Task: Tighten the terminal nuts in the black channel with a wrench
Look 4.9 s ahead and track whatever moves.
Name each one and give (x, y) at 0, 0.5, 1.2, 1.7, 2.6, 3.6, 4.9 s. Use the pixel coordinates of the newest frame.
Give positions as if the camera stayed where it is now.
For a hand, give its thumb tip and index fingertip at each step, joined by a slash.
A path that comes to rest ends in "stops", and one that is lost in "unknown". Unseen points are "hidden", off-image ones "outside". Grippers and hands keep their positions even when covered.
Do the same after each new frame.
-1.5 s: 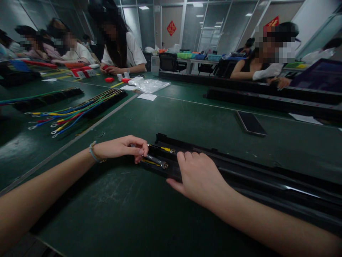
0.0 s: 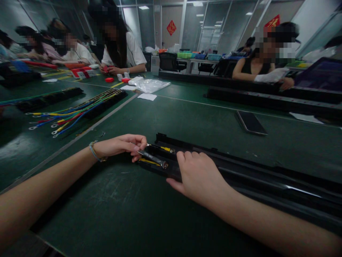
left hand: (142, 150)/(142, 150) (133, 147)/(140, 152) (130, 150)/(138, 156) (129, 146)/(146, 146) (127, 144)/(148, 143) (126, 144)/(149, 143) (123, 147)/(140, 154)

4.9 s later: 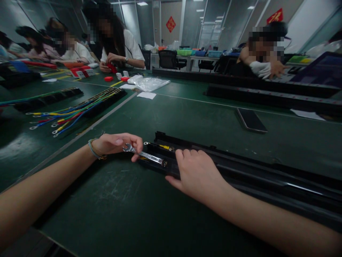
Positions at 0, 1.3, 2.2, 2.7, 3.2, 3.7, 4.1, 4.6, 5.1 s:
smartphone: (252, 120) (252, 120) (252, 120) (254, 119) (240, 127) (228, 133) stops
left hand: (122, 145)/(139, 152) (136, 148)/(138, 148) (141, 151)/(140, 149) (143, 143)/(140, 148) stops
right hand: (168, 176)/(179, 161) (167, 176)/(179, 160) (164, 179)/(176, 158) (240, 111)/(258, 110) unknown

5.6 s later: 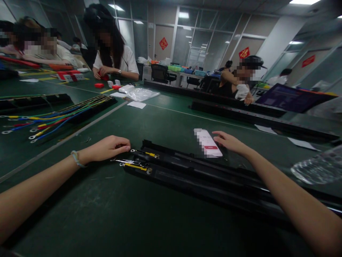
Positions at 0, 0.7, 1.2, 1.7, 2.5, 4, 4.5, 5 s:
smartphone: (207, 143) (207, 143) (207, 143) (207, 143) (207, 143) (204, 139) (208, 137) (215, 135)
left hand: (131, 149)/(127, 153) (131, 148)/(126, 153) (131, 147)/(126, 154) (131, 147)/(126, 153) (131, 148)/(126, 154) (121, 164)/(122, 162) (121, 163)/(123, 162) (126, 160)/(124, 163)
right hand: (215, 138)/(211, 134) (216, 133)/(218, 143) (221, 129)/(216, 134) (216, 132)/(214, 142) (215, 133)/(215, 145) (203, 152)/(209, 133) (205, 147)/(214, 132) (213, 143)/(224, 131)

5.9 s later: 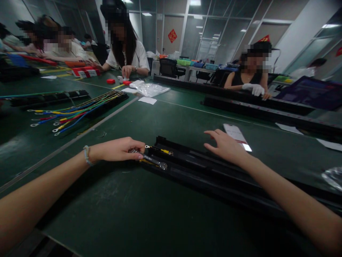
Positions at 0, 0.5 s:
left hand: (143, 158)/(140, 160) (146, 150)/(142, 147)
right hand: (205, 145)/(204, 133) (204, 146)/(201, 141)

